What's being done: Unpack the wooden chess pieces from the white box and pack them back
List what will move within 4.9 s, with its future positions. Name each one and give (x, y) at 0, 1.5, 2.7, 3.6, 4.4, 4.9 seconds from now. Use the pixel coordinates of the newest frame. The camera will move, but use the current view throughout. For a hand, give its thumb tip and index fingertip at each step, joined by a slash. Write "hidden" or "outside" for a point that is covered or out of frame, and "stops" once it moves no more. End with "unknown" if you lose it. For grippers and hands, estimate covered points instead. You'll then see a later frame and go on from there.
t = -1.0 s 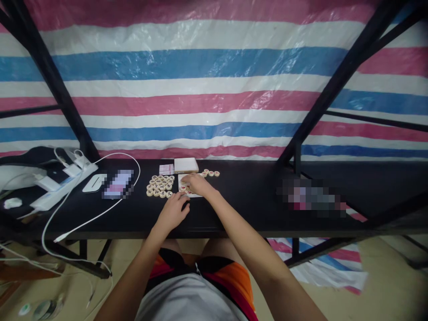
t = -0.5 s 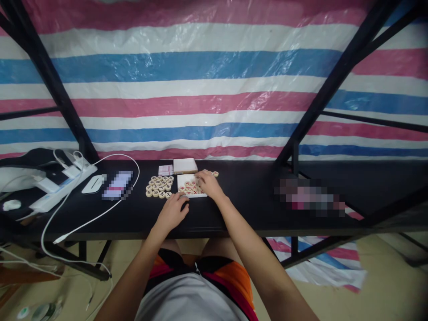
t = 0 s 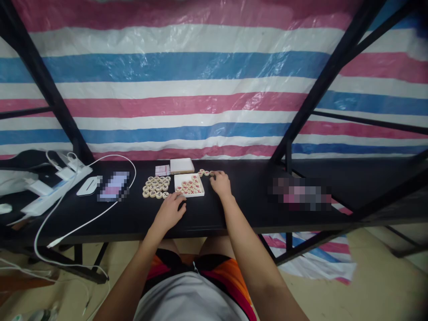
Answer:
round wooden chess piece, red character: (207, 173) (181, 182) hidden hidden hidden hidden
round wooden chess piece, red character: (212, 173) (212, 173) (210, 173) (188, 180) hidden hidden
right hand: (212, 178)/(210, 173) (181, 183)/(180, 182) (210, 179)/(209, 173) (188, 182)/(186, 181) (182, 183)/(177, 181) (179, 185)/(176, 185)

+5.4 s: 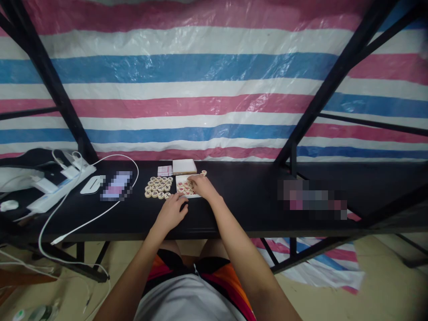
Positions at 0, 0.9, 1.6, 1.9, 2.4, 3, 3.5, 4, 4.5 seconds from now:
round wooden chess piece, red character: (202, 175) (202, 175) (202, 175) (202, 175) (205, 177) (185, 178) hidden hidden hidden
round wooden chess piece, red character: (204, 172) (204, 172) (204, 172) (204, 172) (204, 172) (204, 172) (204, 172) (204, 172) (186, 175)

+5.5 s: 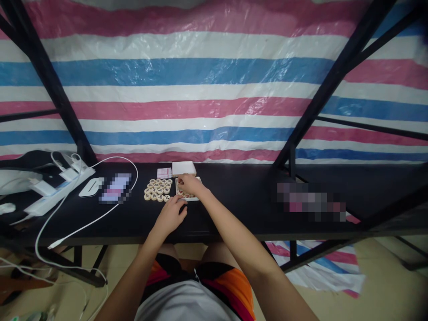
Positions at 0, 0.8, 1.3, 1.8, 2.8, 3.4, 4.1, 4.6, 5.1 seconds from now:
folded paper chessboard: (164, 173) (164, 173) (164, 173) (164, 173) (164, 173) (164, 173) (164, 173) (162, 172) (182, 169)
left hand: (185, 207)/(188, 205) (185, 208)/(188, 205) (185, 208)/(188, 205) (185, 208)/(188, 205) (160, 197)/(163, 193) (157, 177)/(156, 173) (159, 173)/(154, 171) (158, 173)/(156, 171) (174, 170)/(176, 166)
right hand: (180, 184)/(178, 182) (179, 183)/(177, 181) (180, 183)/(180, 184) (200, 181)/(197, 182) (202, 183)/(198, 183) (201, 183)/(198, 183) (201, 183)/(198, 183) (202, 183)/(198, 183) (204, 174)/(202, 174)

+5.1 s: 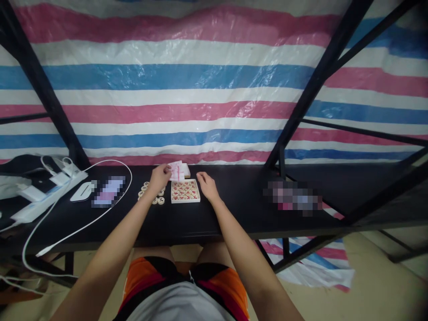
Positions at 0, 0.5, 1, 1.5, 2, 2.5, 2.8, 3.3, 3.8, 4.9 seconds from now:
folded paper chessboard: (176, 171) (186, 187) (184, 188) (184, 189) (183, 189) (185, 188) stops
left hand: (168, 172)/(171, 168) (181, 186)/(183, 186) (175, 187)/(180, 185) (173, 190)/(184, 186) (172, 185)/(182, 182) (183, 189)/(184, 189) (187, 191)/(186, 193) (187, 194)/(188, 195) (186, 193)/(188, 194) (187, 198)/(186, 198)
right hand: (198, 175)/(196, 176) (192, 182)/(191, 178) (194, 183)/(193, 183) stops

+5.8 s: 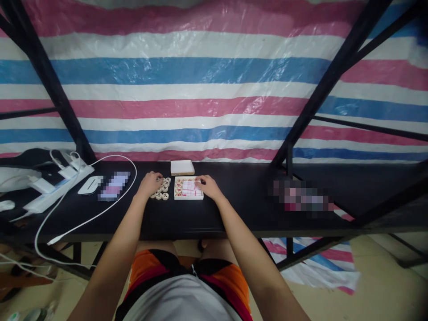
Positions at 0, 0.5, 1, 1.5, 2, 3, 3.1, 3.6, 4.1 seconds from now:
round wooden chess piece, black character: hidden hidden (153, 180) (153, 180) (166, 175) (188, 180) (189, 179) (198, 179) hidden
left hand: (163, 179)/(163, 178) (162, 180)/(162, 178) (155, 179)/(155, 177) (154, 180)/(154, 178) (169, 176)/(171, 173) (189, 186)/(190, 187) (187, 185)/(188, 185) (182, 190)/(185, 189) (182, 190)/(185, 190)

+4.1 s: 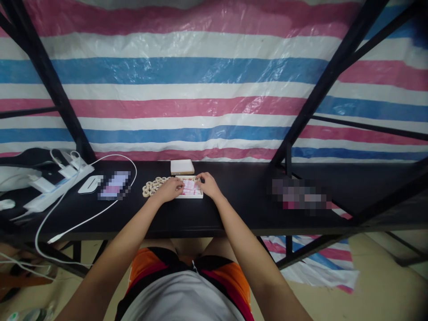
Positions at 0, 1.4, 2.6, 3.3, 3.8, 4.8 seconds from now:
left hand: (182, 189)/(185, 189) (194, 197)/(194, 193) (192, 192)/(192, 189) (158, 178)/(158, 177) (154, 180)/(151, 182) (152, 183)/(151, 183)

